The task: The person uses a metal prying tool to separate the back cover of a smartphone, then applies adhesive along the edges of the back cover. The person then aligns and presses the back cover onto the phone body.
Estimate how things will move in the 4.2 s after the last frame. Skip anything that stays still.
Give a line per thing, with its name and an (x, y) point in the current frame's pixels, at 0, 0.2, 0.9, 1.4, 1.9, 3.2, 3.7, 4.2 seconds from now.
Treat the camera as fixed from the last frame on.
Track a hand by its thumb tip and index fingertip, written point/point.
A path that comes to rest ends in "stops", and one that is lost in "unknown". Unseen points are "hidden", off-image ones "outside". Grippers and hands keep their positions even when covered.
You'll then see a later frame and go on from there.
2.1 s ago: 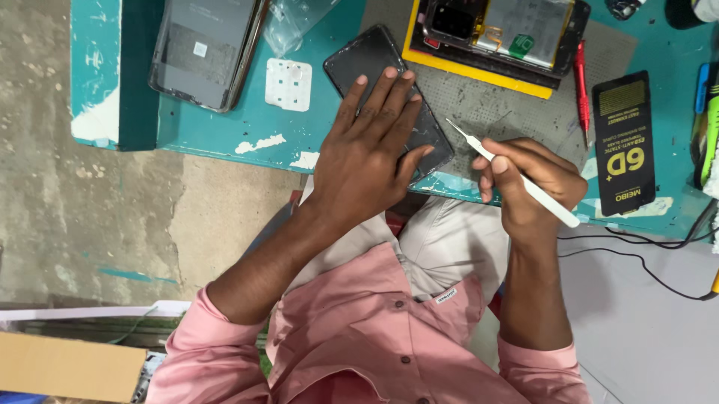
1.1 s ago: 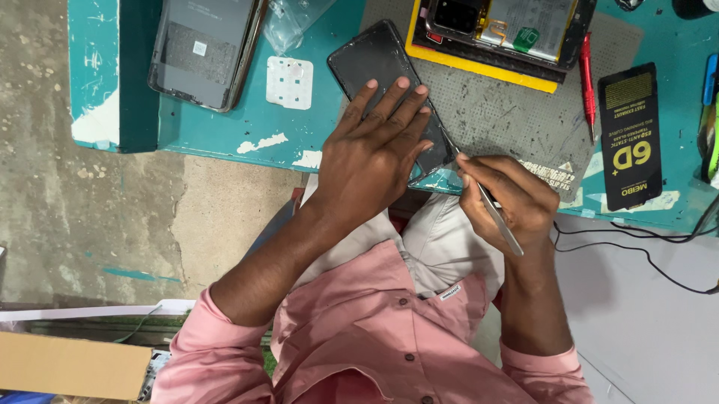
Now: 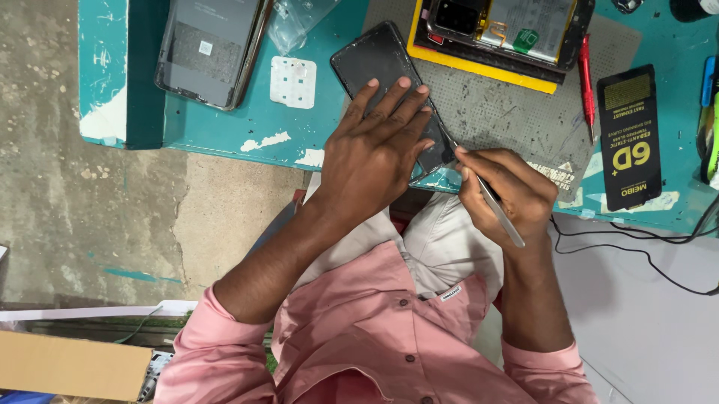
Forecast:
metal tweezers: (486, 190) (489, 186) (485, 189) (519, 175) (525, 175) (536, 171) (524, 188) (521, 193)
left hand: (427, 143)/(426, 116) (427, 143)/(426, 116) (429, 143)/(427, 114) (421, 135)/(434, 117) (424, 127)/(419, 117) (316, 157)/(322, 182) (340, 237)/(343, 228) (256, 249)/(258, 235)
right hand: (467, 165)/(462, 147) (473, 164)/(469, 147) (469, 168)/(465, 152) (503, 154)/(497, 141) (513, 158)/(507, 142) (530, 155)/(522, 137) (511, 167)/(507, 157) (506, 176)/(507, 163)

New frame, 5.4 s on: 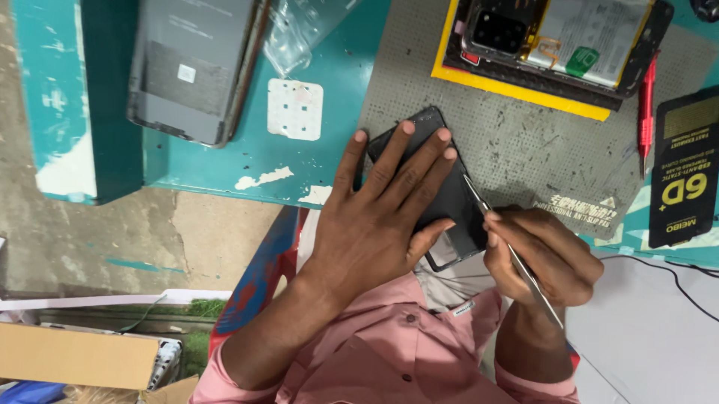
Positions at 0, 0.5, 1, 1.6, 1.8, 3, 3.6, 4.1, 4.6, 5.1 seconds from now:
metal tweezers: (512, 251) (505, 245) (503, 236) (494, 210) (510, 221) (512, 221) (506, 195) (510, 196) (517, 197) (514, 181)
left hand: (452, 222)/(448, 150) (460, 228)/(441, 145) (461, 232)/(430, 137) (463, 232)/(431, 133) (462, 230)/(430, 131) (463, 227)/(432, 128) (465, 228)/(434, 129) (465, 226)/(437, 126) (462, 225)/(434, 126) (467, 219)/(437, 118)
right hand: (493, 214)/(497, 210) (481, 211)/(487, 205) (477, 205)/(482, 195) (473, 184)/(476, 168) (484, 182)/(487, 169) (485, 181)/(487, 170) (483, 166)/(484, 149) (485, 167)/(485, 146) (485, 161)/(487, 143) (482, 152)/(480, 131)

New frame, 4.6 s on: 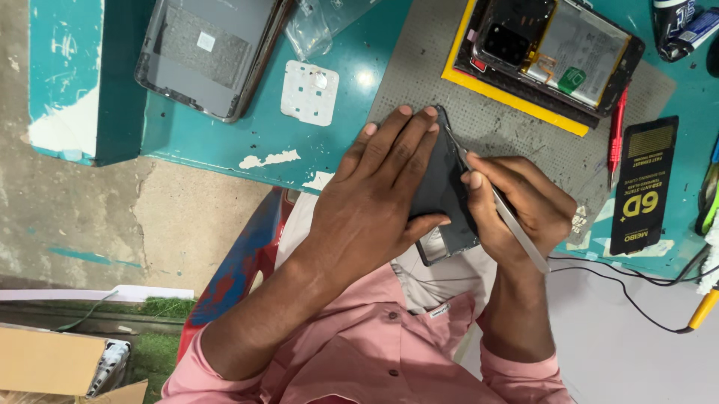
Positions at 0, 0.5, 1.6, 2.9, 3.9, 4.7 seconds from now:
metal tweezers: (499, 203) (496, 187) (528, 219) (494, 215) (501, 211) (505, 208)
black phone back cover: (424, 185) (425, 183) (390, 155) stops
left hand: (446, 227)/(428, 130) (451, 221)/(431, 122) (431, 201)/(452, 143) (438, 198)/(444, 141) (437, 192)/(445, 137) (441, 192)/(448, 136)
right hand: (471, 168)/(475, 151) (469, 159)/(470, 138) (506, 187)/(513, 172) (476, 189)/(478, 174) (477, 179)/(482, 161) (479, 178)/(482, 158)

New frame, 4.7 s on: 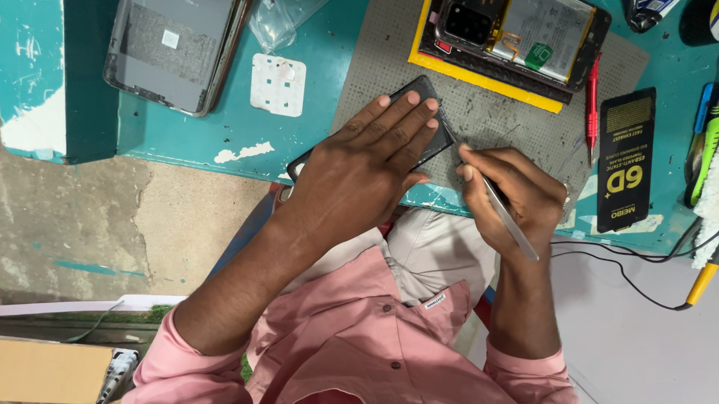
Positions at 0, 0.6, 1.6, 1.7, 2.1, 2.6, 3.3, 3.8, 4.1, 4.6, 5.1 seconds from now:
metal tweezers: (492, 192) (499, 191) (488, 179) (491, 178) (486, 177) (485, 171) (529, 183) (498, 223) (525, 227) (478, 206) (471, 193)
left hand: (427, 181)/(430, 124) (427, 181)/(430, 124) (426, 186)/(429, 127) (424, 186)/(427, 127) (422, 186)/(420, 134) (419, 188)/(420, 131) (425, 176)/(420, 131) (413, 192)/(426, 180) (323, 164)/(324, 168) (348, 154)/(369, 130) (408, 183)/(409, 144)
right hand: (465, 164)/(465, 144) (472, 160)/(474, 142) (463, 151)/(463, 130) (464, 150)/(466, 129) (463, 151)/(463, 130) (462, 141)/(462, 117) (520, 162)/(515, 143) (486, 216)/(470, 195) (520, 216)/(507, 192) (461, 176)/(462, 161) (454, 166)/(455, 150)

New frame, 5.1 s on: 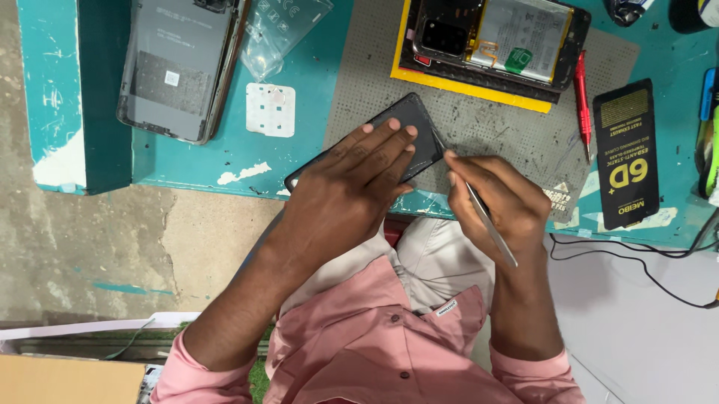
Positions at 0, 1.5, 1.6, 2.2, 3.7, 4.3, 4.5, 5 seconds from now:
metal tweezers: (474, 196) (483, 201) (482, 202) (476, 196) (511, 191) (493, 197) (491, 187) (492, 191)
left hand: (410, 191)/(408, 153) (411, 186)/(407, 148) (411, 187)/(409, 148) (411, 188)/(409, 149) (412, 182)/(408, 147) (422, 164)/(413, 139) (423, 162)/(413, 136) (418, 148)/(412, 126)
right hand: (455, 171)/(454, 156) (464, 171)/(461, 157) (462, 174)/(460, 156) (455, 165)/(453, 147) (490, 166)/(485, 150) (465, 166)/(461, 149) (459, 162)/(457, 144) (453, 168)/(449, 149)

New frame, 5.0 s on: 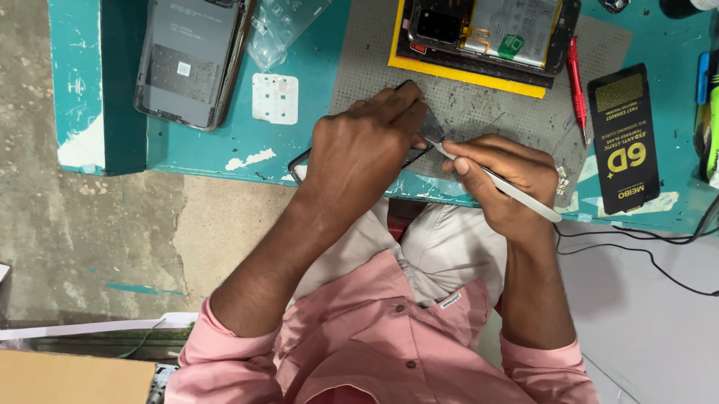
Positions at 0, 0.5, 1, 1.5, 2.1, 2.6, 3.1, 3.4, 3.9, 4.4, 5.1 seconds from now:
metal tweezers: (492, 180) (529, 165) (511, 173) (486, 193) (476, 197) (474, 186) (496, 186) (514, 200) (532, 178) (526, 180) (523, 168)
left hand: (419, 140)/(413, 118) (408, 123)/(411, 122) (419, 128)/(412, 126) (402, 96)/(397, 84) (360, 127)/(364, 98) (405, 168)/(392, 120) (411, 162)/(396, 114) (421, 169)/(437, 146) (391, 145)/(385, 143) (401, 134)/(406, 128) (233, 239)/(221, 246)
right hand: (453, 158)/(449, 139) (509, 139)/(500, 128) (487, 142)/(484, 129) (462, 160)/(459, 145) (455, 166)/(451, 150) (453, 155)/(448, 135) (469, 157)/(468, 141) (485, 179)/(478, 166) (518, 158)/(504, 148) (503, 157)/(493, 146) (505, 152)/(496, 130)

